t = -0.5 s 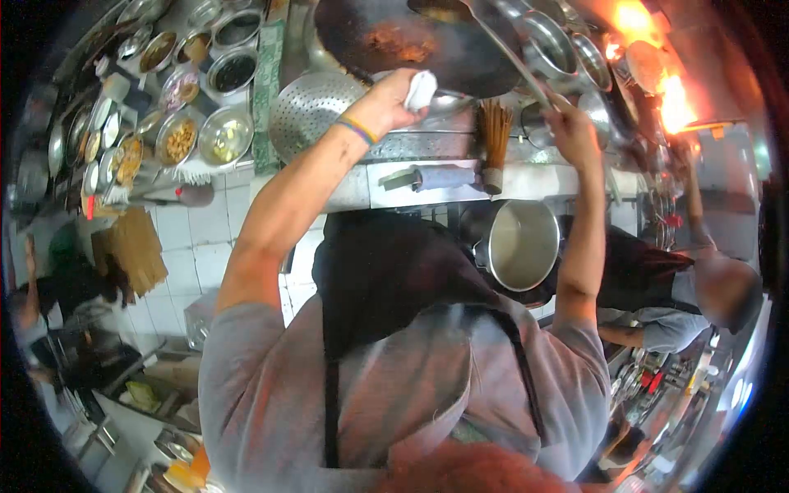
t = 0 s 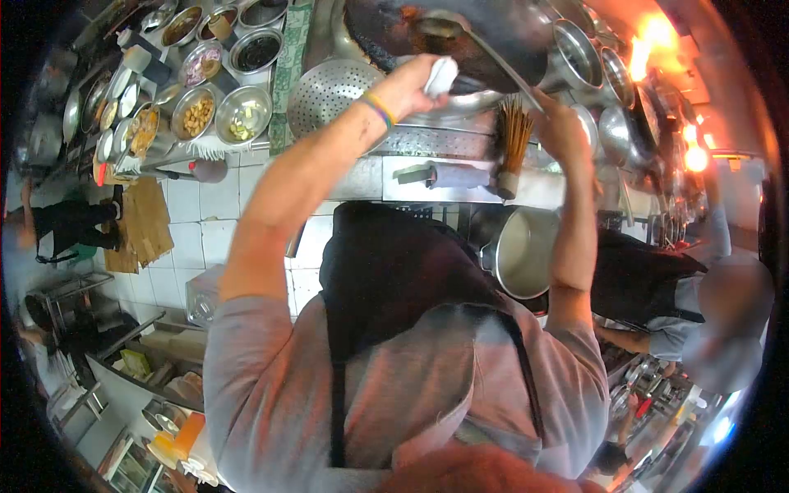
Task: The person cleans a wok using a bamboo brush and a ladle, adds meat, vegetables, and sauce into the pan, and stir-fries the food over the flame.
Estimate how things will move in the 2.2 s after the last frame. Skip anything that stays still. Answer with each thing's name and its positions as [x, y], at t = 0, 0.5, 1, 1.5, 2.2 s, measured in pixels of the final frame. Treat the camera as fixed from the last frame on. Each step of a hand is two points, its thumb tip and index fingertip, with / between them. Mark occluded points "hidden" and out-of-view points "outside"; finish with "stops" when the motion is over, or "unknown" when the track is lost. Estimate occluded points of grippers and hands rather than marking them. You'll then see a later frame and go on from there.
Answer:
large black wok: [446, 27] [442, 26] [445, 28] [441, 25] [441, 42]
long metal ladle: [493, 59] [536, 56] [484, 60] [522, 98] [516, 57]
white folded cloth: [440, 76] [435, 72] [447, 74] [434, 79] [419, 146]
reddish meat pieces: [428, 33] [428, 30] [429, 31] [431, 31] outside
left hand: [444, 63]/[449, 70] [441, 56]/[442, 61] [447, 61]/[453, 66] [438, 65]/[441, 70] [428, 114]/[428, 118]
right hand: [539, 114]/[539, 95] [550, 137]/[554, 122] [532, 117]/[530, 92] [571, 166]/[569, 139] [551, 124]/[552, 102]

